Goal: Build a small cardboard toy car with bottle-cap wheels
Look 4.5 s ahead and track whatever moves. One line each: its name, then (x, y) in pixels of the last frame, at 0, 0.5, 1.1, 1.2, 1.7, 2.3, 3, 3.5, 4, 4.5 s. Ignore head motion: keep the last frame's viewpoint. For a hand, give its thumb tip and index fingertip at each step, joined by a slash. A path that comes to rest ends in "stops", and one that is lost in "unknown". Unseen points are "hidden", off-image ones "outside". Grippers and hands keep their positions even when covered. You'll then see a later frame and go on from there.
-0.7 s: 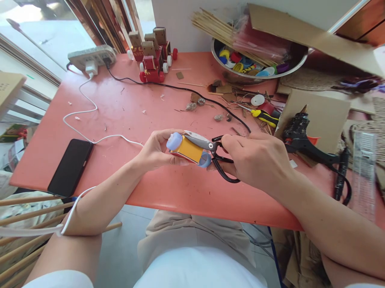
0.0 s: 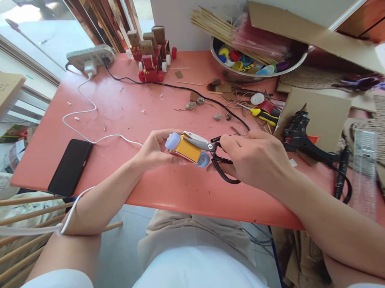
black-handled scissors: (214, 150) (213, 148) (212, 150) (211, 150) (221, 144) (214, 149) (213, 150) (213, 149) (212, 151) (214, 147)
left hand: (192, 166)/(193, 144) (191, 168)/(191, 144) (195, 170)/(195, 149) (195, 170)/(193, 150) (187, 161)/(187, 135) (190, 168)/(191, 142) (190, 167)/(189, 143) (190, 167)/(190, 144) (193, 170)/(189, 149) (193, 172)/(188, 147)

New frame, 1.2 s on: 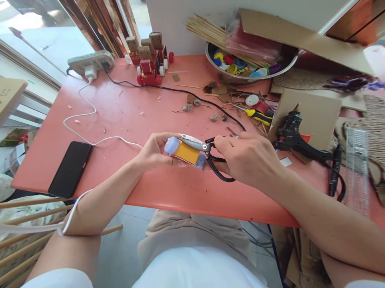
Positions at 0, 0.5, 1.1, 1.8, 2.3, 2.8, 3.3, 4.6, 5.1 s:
red and yellow cardboard toy car with blue wheels: (186, 153) (180, 143) (183, 149) (183, 149) (183, 150) (186, 153) (186, 152) (172, 118) (172, 117)
black-handled scissors: (209, 150) (218, 144) (211, 150) (210, 150) (210, 150) (209, 151) (211, 148) (230, 144) (233, 147)
left hand: (191, 169)/(190, 150) (183, 160)/(184, 135) (187, 167)/(188, 142) (187, 166)/(186, 144) (186, 166)/(187, 144) (189, 170)/(186, 149) (190, 171)/(185, 147) (168, 132)/(171, 111) (160, 128)/(159, 118)
right hand: (204, 151)/(211, 147) (204, 149)/(214, 140) (207, 152)/(214, 144) (203, 156)/(213, 146) (202, 157)/(214, 148) (204, 152)/(211, 147) (206, 147)/(214, 147) (244, 151)/(248, 155) (205, 133)/(200, 128)

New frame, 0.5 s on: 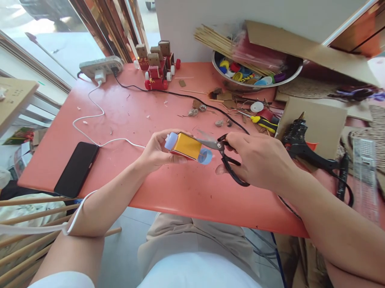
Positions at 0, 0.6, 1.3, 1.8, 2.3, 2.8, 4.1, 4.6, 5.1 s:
red and yellow cardboard toy car with blue wheels: (187, 147) (190, 153) (189, 153) (189, 154) (192, 157) (192, 156) (177, 122) stops
black-handled scissors: (223, 150) (216, 154) (215, 155) (215, 154) (214, 156) (215, 152) (234, 150) (237, 152) (237, 152)
left hand: (190, 164)/(190, 140) (193, 171)/(193, 147) (193, 170)/(192, 148) (193, 170)/(193, 149) (195, 174)/(191, 153) (196, 175)/(191, 151) (173, 135)/(176, 115) (165, 131)/(165, 121) (169, 128)/(171, 112)
right hand: (209, 154)/(218, 145) (212, 156)/(218, 149) (208, 160)/(218, 151) (207, 162)/(218, 152) (209, 157)/(216, 151) (211, 152)/(218, 152) (249, 157)/(252, 161) (210, 138)/(205, 132) (181, 129)/(170, 113)

